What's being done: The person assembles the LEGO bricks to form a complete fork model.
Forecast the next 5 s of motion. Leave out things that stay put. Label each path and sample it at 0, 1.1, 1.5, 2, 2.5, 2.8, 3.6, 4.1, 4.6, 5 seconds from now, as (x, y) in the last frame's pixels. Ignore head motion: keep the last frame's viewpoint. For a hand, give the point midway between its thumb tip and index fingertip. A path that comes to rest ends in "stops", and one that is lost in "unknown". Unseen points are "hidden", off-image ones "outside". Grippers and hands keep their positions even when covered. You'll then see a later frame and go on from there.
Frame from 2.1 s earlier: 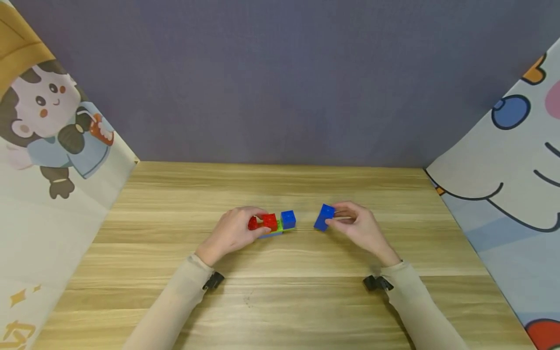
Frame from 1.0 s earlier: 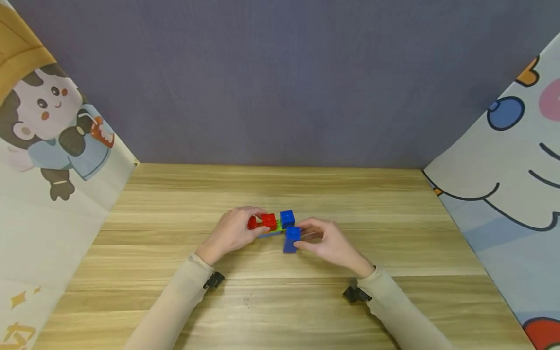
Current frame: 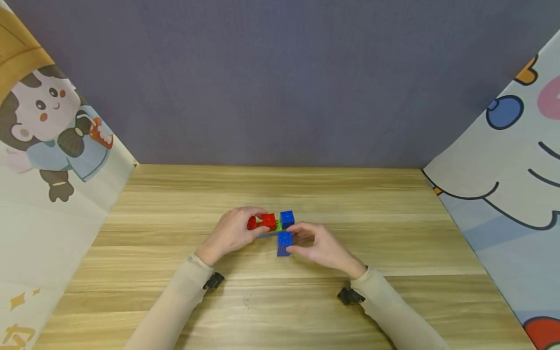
multicolored three-pronged LEGO fork head: (270, 225) (270, 225) (270, 225) (270, 225) (270, 225) (270, 225) (277, 215) (285, 210) (288, 219) (288, 221)
left hand: (270, 224) (271, 223) (268, 221) (274, 235) (285, 242) stops
right hand: (288, 243) (299, 218) (295, 219) (294, 219) (293, 219) (292, 219) (299, 212) (309, 207) (314, 215) (314, 218)

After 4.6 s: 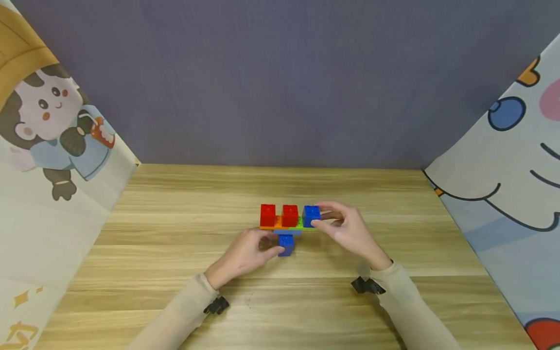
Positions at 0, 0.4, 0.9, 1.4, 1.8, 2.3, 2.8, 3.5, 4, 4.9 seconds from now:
multicolored three-pronged LEGO fork head: (290, 219) (290, 222) (289, 224) (289, 228) stops
right hand: (316, 215) (316, 218) (315, 222) (316, 226) (315, 231) (314, 231) (315, 232) (306, 236) (296, 240) (293, 241)

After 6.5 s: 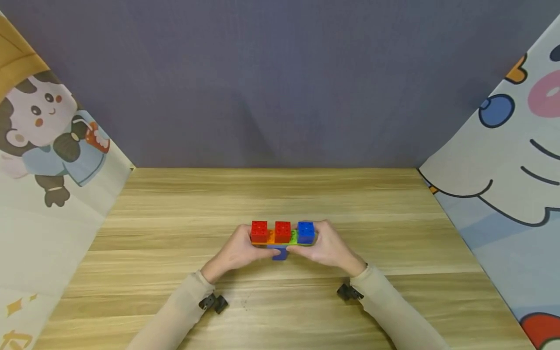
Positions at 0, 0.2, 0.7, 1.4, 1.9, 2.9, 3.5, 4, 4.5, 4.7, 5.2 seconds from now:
multicolored three-pronged LEGO fork head: (283, 233) (283, 233) (281, 233) (281, 234) (280, 234) (281, 233) (283, 233) (282, 234) (282, 232) (281, 228) (280, 216)
left hand: (281, 248) (280, 248) (280, 249) (280, 248) (275, 246) (267, 238) (262, 232) (261, 238) (260, 236) (259, 229) (260, 210)
right hand: (289, 244) (288, 244) (288, 245) (287, 245) (286, 245) (301, 237) (303, 241) (290, 249) (286, 246) (286, 245) (291, 242)

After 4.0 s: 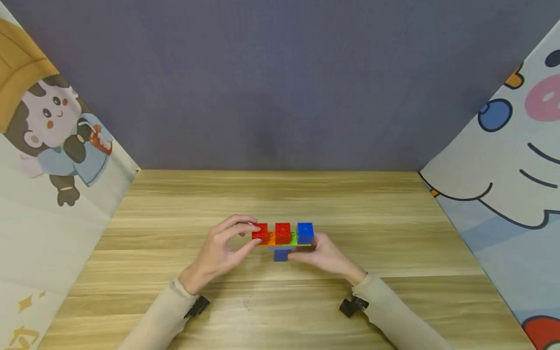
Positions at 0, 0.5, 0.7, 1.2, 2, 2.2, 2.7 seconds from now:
multicolored three-pronged LEGO fork head: (283, 235) (282, 234) (281, 230) (281, 218) stops
left hand: (262, 239) (261, 237) (259, 230) (261, 212) (266, 207) stops
right hand: (290, 251) (286, 248) (287, 247) (291, 244) (290, 240) stops

